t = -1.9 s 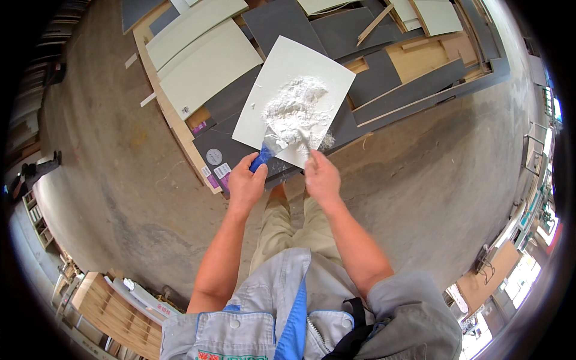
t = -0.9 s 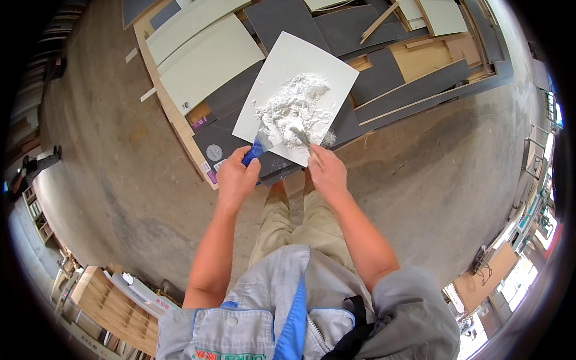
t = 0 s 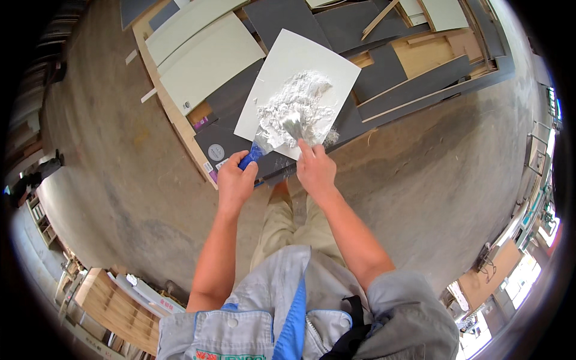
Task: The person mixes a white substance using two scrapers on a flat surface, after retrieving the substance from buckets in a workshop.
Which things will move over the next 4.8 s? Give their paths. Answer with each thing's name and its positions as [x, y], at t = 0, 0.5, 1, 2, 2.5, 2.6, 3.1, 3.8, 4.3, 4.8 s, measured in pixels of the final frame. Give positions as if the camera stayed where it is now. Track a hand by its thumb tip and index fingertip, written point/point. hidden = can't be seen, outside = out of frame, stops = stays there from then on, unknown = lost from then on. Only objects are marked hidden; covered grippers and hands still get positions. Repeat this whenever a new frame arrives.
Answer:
blue-handled scraper: [256, 149] [250, 149] [261, 153] [264, 157] [281, 167] [286, 170] [285, 159] [288, 153] [280, 156] [284, 165]
wooden-handled scraper: [299, 138] [302, 140] [308, 147] [300, 147] [308, 154] [309, 156] [313, 157] [309, 164] [315, 168] [305, 150]
left hand: [252, 163]/[246, 153] [248, 161]/[242, 152] [258, 166]/[251, 155] [260, 169]/[255, 161] [263, 183]/[265, 187] [271, 185]/[273, 190] [274, 175]/[278, 180] [284, 174]/[290, 175] [283, 181]/[277, 171] [284, 189]/[278, 176]
right hand: [304, 160]/[302, 144] [305, 157]/[301, 141] [312, 165]/[311, 150] [301, 161]/[307, 149] [312, 158]/[308, 148] [311, 158]/[308, 148] [315, 174]/[315, 165] [315, 183]/[318, 170] [319, 188]/[319, 177] [310, 161]/[309, 155]

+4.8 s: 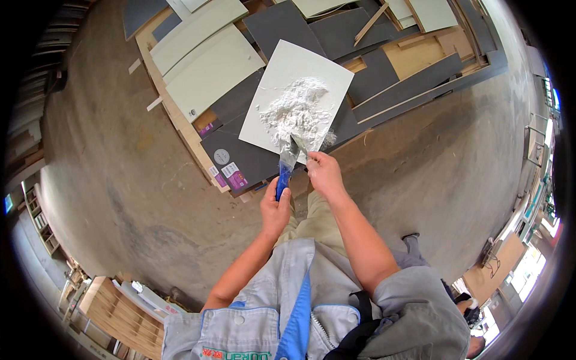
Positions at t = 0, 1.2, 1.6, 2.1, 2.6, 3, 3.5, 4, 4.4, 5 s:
blue-handled scraper: [286, 166] [269, 164] [267, 165] [268, 164] [267, 164] [268, 161] [267, 161] [271, 160] [267, 163] [267, 165]
wooden-handled scraper: [305, 152] [307, 148] [304, 146] [301, 137] [291, 136] [302, 133] [313, 142] [303, 149] [311, 167] [301, 147]
left hand: [286, 188]/[281, 177] [270, 181]/[266, 173] [267, 179]/[264, 172] [267, 177]/[264, 171] [267, 177]/[266, 172] [267, 175]/[266, 170] [266, 173]/[264, 167] [269, 175]/[267, 169] [266, 178]/[263, 170] [266, 179]/[265, 174]
right hand: [310, 161]/[308, 156] [306, 161]/[310, 147] [305, 158]/[307, 145] [303, 152]/[305, 138] [297, 153]/[297, 138] [304, 148]/[305, 135] [312, 157]/[313, 145] [307, 157]/[306, 146] [319, 169]/[309, 167] [303, 163]/[302, 144]

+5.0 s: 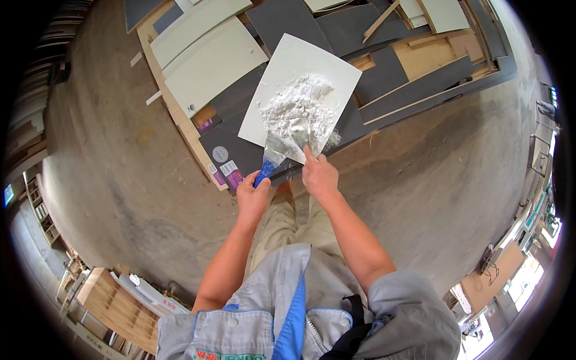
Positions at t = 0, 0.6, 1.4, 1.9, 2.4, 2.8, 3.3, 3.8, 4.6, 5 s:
wooden-handled scraper: [305, 147] [305, 143] [304, 131] [305, 140] [318, 175] [305, 158] [308, 149] [305, 143] [291, 132] [298, 142]
left hand: [267, 179]/[267, 173] [270, 176]/[269, 169] [268, 177]/[265, 170] [274, 176]/[272, 168] [258, 178]/[255, 170] [259, 178]/[255, 170] [264, 170]/[262, 163] [269, 172]/[270, 167] [272, 171]/[270, 166] [278, 167]/[274, 170]
right hand: [306, 163]/[307, 143] [308, 157]/[306, 141] [308, 151]/[306, 135] [308, 157]/[308, 141] [323, 174]/[315, 172] [311, 154]/[305, 151] [310, 144]/[307, 138] [309, 158]/[306, 146] [304, 143]/[300, 138] [307, 155]/[303, 141]

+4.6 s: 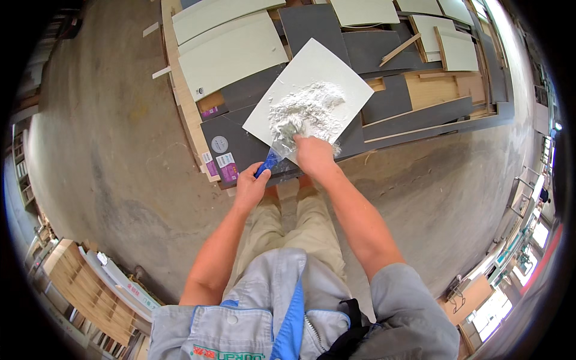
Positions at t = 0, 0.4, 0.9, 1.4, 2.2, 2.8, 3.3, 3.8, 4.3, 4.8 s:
blue-handled scraper: [272, 159] [274, 158] [286, 167] [271, 165] [278, 164] stops
wooden-handled scraper: [293, 136] [298, 148] [314, 162] [331, 169] [326, 134] [310, 133] [302, 135] [294, 132] [300, 153] [305, 142]
left hand: [267, 172]/[265, 166] [273, 169]/[269, 171] [289, 177]/[285, 182] [272, 177]/[261, 178] [277, 172]/[270, 178] [278, 172]/[271, 177] [280, 173]/[273, 177] [279, 173]/[273, 178] [284, 174]/[279, 180] [280, 171]/[274, 176]
right hand: [305, 150]/[300, 144] [305, 161]/[303, 148] [320, 177]/[317, 164] [334, 166]/[328, 167] [321, 150]/[323, 143] [309, 149]/[313, 137] [304, 145]/[306, 140] [299, 150]/[302, 144] [302, 164]/[304, 153] [310, 157]/[307, 145]

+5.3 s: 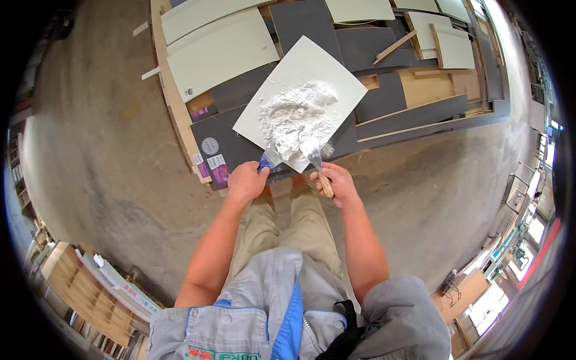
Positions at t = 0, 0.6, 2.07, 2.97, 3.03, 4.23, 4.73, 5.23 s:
blue-handled scraper: [266, 161] [262, 157] [266, 161] [257, 151] [255, 150] [260, 156] [264, 161] [264, 161]
wooden-handled scraper: [320, 168] [304, 149] [299, 149] [300, 165] [299, 161] [297, 136] [295, 134] [282, 121]
left hand: [268, 169]/[258, 174] [263, 164]/[254, 170] [265, 167]/[257, 173] [255, 158]/[243, 162] [254, 158]/[242, 162] [261, 164]/[253, 169] [264, 169]/[256, 175] [265, 169]/[257, 174]
right hand: [322, 169]/[315, 163] [308, 166]/[307, 151] [300, 165]/[300, 149] [303, 163]/[297, 162] [302, 160]/[297, 158] [298, 145]/[299, 140] [297, 144]/[297, 138] [288, 137]/[290, 127]

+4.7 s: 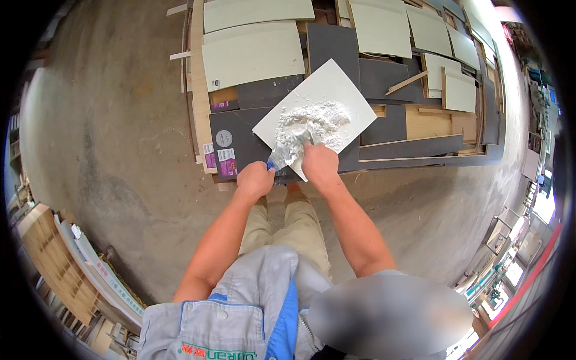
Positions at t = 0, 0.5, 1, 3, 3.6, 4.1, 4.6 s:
wooden-handled scraper: [308, 142] [298, 129] [311, 147] [307, 156] [302, 159] [308, 142] [332, 170]
right hand: [308, 151]/[308, 147] [301, 144]/[304, 136] [310, 161]/[312, 150] [310, 167]/[308, 153] [304, 169]/[303, 156] [310, 159]/[309, 154] [334, 165]/[330, 162]

